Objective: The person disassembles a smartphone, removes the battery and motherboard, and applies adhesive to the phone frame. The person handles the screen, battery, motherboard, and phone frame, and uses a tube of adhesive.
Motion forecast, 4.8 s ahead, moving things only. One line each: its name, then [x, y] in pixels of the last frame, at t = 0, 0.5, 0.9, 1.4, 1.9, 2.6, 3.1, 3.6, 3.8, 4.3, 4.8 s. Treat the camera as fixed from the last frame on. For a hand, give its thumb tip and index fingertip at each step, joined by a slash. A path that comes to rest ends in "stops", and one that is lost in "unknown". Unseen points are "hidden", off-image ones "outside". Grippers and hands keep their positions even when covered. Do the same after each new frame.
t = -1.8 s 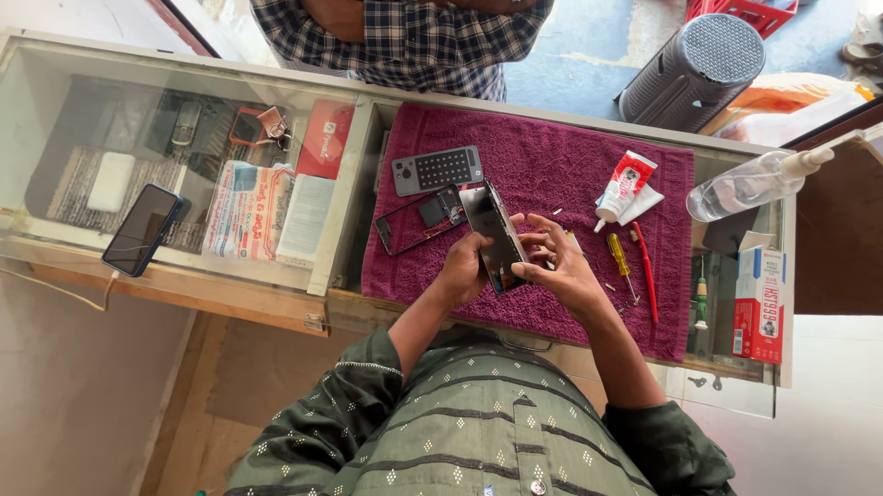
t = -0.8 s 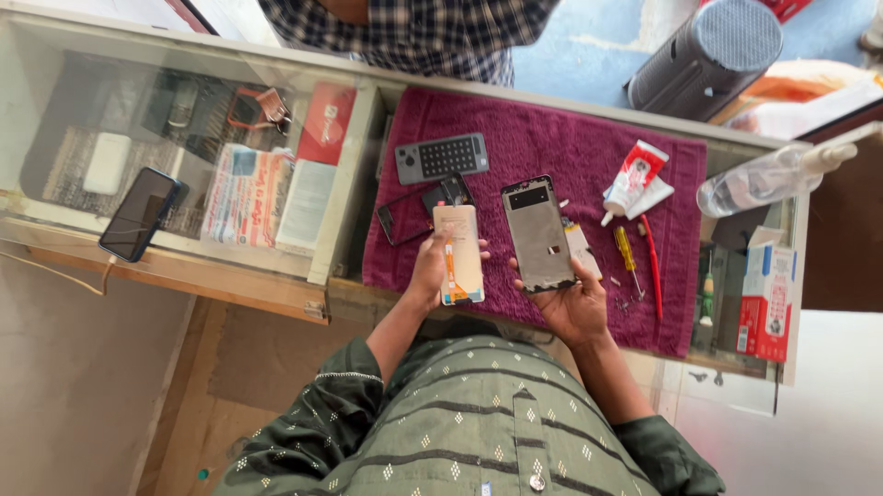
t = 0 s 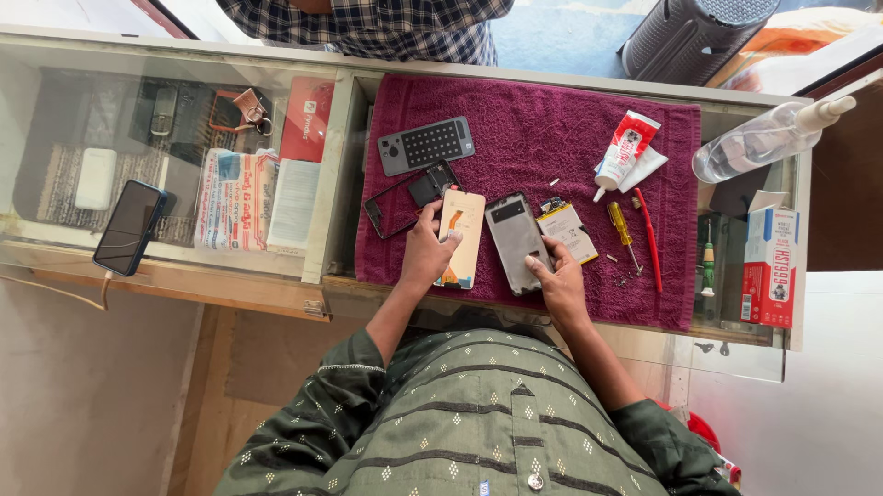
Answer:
phone screen panel with orange flex cable: [459, 240] [461, 241] [461, 248] [462, 246] [468, 244] [486, 224] stops
silver phone mid-frame: [519, 244] [541, 232] stops
white phone battery with yellow edges: [568, 234] [562, 226] [562, 227] [599, 226] [624, 225] stops
phone motherboard: [552, 205] [552, 205] [552, 205] [552, 205] [560, 220] [555, 231] [552, 242] [562, 256] [571, 247] [579, 258] [588, 269]
left hand: [458, 235]/[443, 204] [454, 238]/[445, 212] [454, 243]/[446, 213] [453, 241]/[446, 212] [462, 244]/[448, 207] [521, 222]/[525, 209] [548, 234]/[549, 231] [550, 255]/[549, 253] [560, 260]/[558, 253] [559, 272]/[555, 259] [566, 282]/[562, 269]
right hand: [527, 258]/[536, 236] [550, 246]/[576, 219] [550, 248]/[577, 213] [579, 237]/[607, 213] [552, 230]/[570, 213] [566, 240]/[563, 230] [554, 248]/[555, 248] [577, 249]/[566, 241] [593, 246]/[586, 245] [598, 255]/[590, 250] [605, 264]/[602, 252]

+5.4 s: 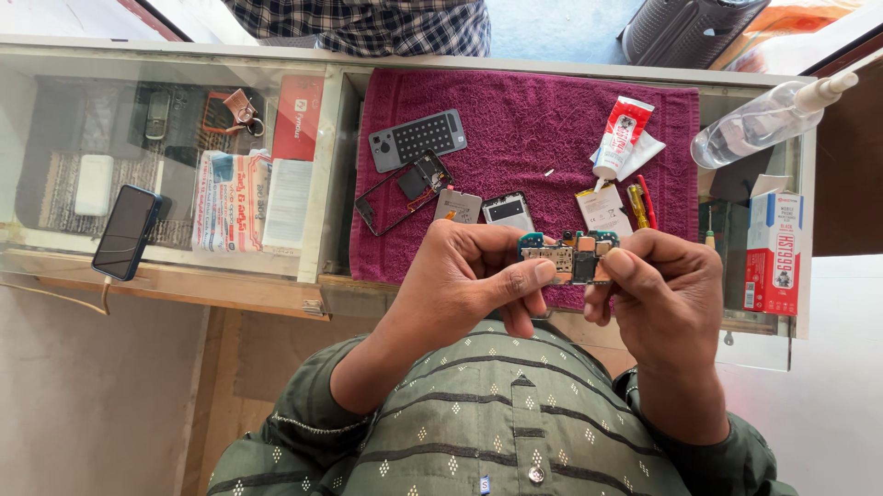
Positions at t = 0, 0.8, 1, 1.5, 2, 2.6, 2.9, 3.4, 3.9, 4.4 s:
phone motherboard: [568, 258] [578, 266] [578, 264] [579, 266] [579, 269] [578, 271] [578, 277] [575, 267] [576, 261] [567, 261]
left hand: [543, 265]/[553, 272] [549, 278]/[567, 285] [554, 284]/[568, 270] [560, 294]/[572, 255] [564, 297]/[573, 252] [564, 299]/[573, 243] [573, 302]/[583, 245] [571, 291]/[578, 238] [573, 294]/[580, 236] [569, 285]/[575, 234]
right hand: [624, 255]/[611, 275] [647, 260]/[627, 284] [635, 269]/[617, 275] [637, 269]/[616, 266] [624, 273]/[607, 263] [604, 261]/[611, 242] [602, 255]/[615, 235] [617, 246]/[627, 234] [595, 243]/[608, 234] [596, 241]/[605, 230]

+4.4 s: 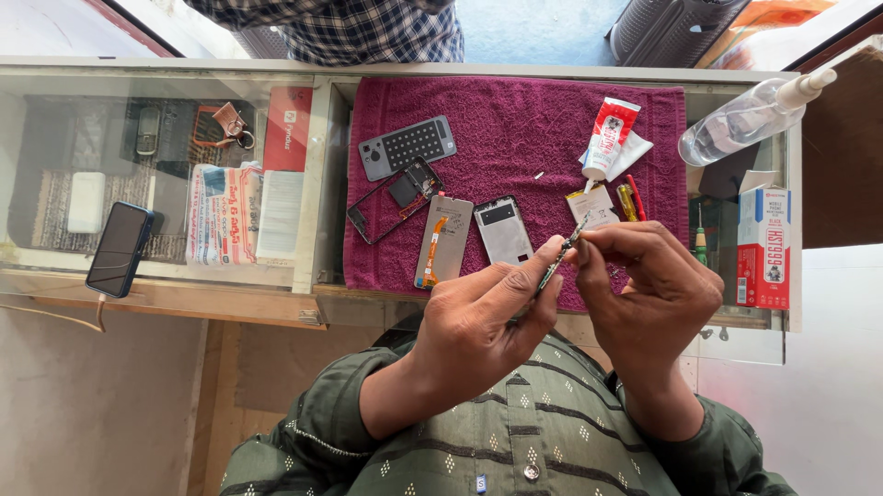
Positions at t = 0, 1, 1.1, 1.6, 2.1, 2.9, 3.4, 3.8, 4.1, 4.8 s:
phone motherboard: [556, 263] [537, 220] [533, 220] [524, 210] [520, 214] [523, 213] [530, 220] [538, 224] stops
left hand: [558, 286]/[560, 236] [527, 245]/[536, 222] [524, 240]/[534, 223] [509, 227]/[522, 231] [502, 224]/[515, 230] [508, 226]/[519, 232] [528, 241]/[531, 210] [539, 251]/[539, 217] stops
right hand: [583, 242]/[591, 231] [573, 220]/[573, 218] [571, 218]/[570, 219] [576, 216]/[570, 218] [589, 215]/[580, 219] [618, 258]/[619, 251] [553, 219]/[558, 204] [557, 220]/[564, 207] [560, 217]/[567, 207] [563, 222]/[576, 214]

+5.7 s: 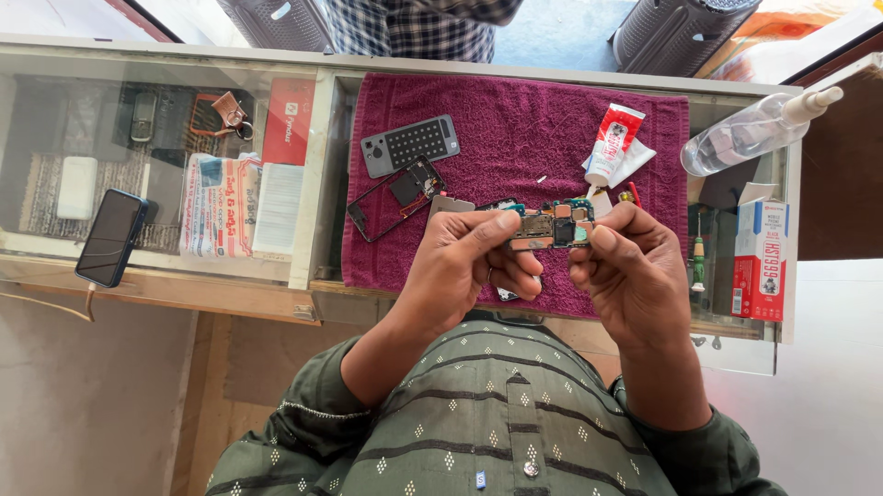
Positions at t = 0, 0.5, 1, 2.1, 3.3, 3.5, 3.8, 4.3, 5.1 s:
phone motherboard: [548, 226] [558, 233] [563, 248] [568, 253] [558, 245] [560, 245] [562, 243] [567, 245] [572, 255]
left hand: [505, 216]/[533, 239] [495, 217]/[533, 247] [507, 237]/[539, 262] [510, 237]/[537, 267] [537, 253]/[540, 249] [540, 256]/[541, 248] [541, 254]/[541, 249] [543, 255]/[545, 236] [551, 261]/[552, 241]
right hand: [610, 228]/[606, 232] [623, 235]/[612, 237] [629, 257]/[620, 253] [637, 263]/[625, 270] [595, 258]/[596, 255] [594, 258]/[605, 243] [566, 267]/[583, 231] [561, 261]/[580, 234] [565, 257]/[586, 240]

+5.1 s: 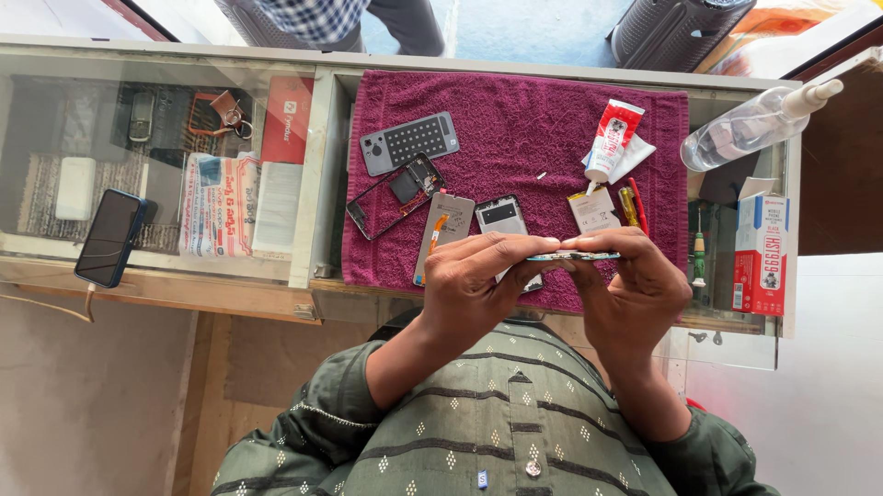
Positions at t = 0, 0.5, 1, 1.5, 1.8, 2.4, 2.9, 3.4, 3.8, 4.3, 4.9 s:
phone motherboard: [571, 256] [564, 268] [559, 269] [558, 277] [555, 277] [543, 248] [522, 240] [529, 231] [528, 234] [595, 284] [514, 232]
left hand: [551, 261]/[551, 242] [541, 268]/[550, 247] [535, 265]/[541, 247] [535, 267]/[540, 255] [533, 269]/[535, 252] [550, 261]/[552, 227] [536, 246]/[537, 225] [531, 239]/[533, 228] [533, 238]/[541, 231] [544, 278]/[596, 295] [455, 257]/[475, 249]
right hand: [565, 258]/[586, 241] [591, 260]/[608, 246] [588, 264]/[604, 255] [585, 259]/[598, 256] [583, 268]/[595, 259] [579, 264]/[582, 250] [558, 258]/[557, 253] [562, 253]/[562, 246] [579, 246]/[569, 243] [697, 333]/[650, 295] [548, 234]/[541, 240]

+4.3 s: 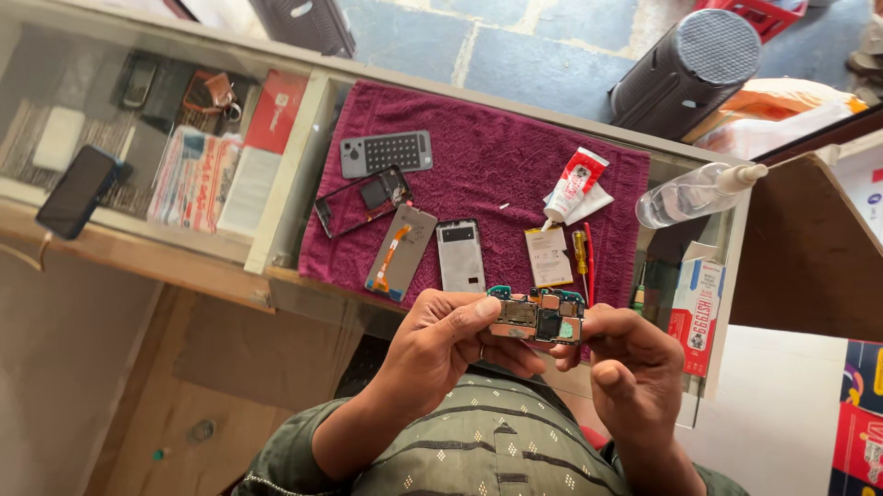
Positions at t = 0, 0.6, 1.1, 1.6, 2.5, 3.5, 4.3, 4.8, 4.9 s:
phone screen panel with orange flex cable: [400, 252] [400, 252] [385, 218] [417, 234] [422, 232] [478, 154] [497, 134] stops
phone motherboard: [535, 314] [482, 256] [496, 191] [507, 198] stops
red and white adhesive tube: [575, 185] [575, 185] [575, 185] [575, 185] [577, 172] [559, 263] [533, 260] [533, 263] [576, 286]
left hand: [483, 299]/[529, 323] [420, 269]/[441, 265] [404, 265]/[403, 247] [427, 271]/[393, 205] [425, 279]/[400, 199] [460, 194]/[465, 122] [489, 275]/[490, 260] [480, 267]/[480, 264] [451, 233]/[454, 235]
right hand: [610, 372]/[581, 332] [509, 262]/[503, 267] [486, 200]/[491, 204] [445, 269]/[492, 233] [563, 191]/[618, 176] [558, 281]/[538, 266] [555, 282]/[520, 269] [574, 289]/[540, 270] [611, 299]/[577, 276]

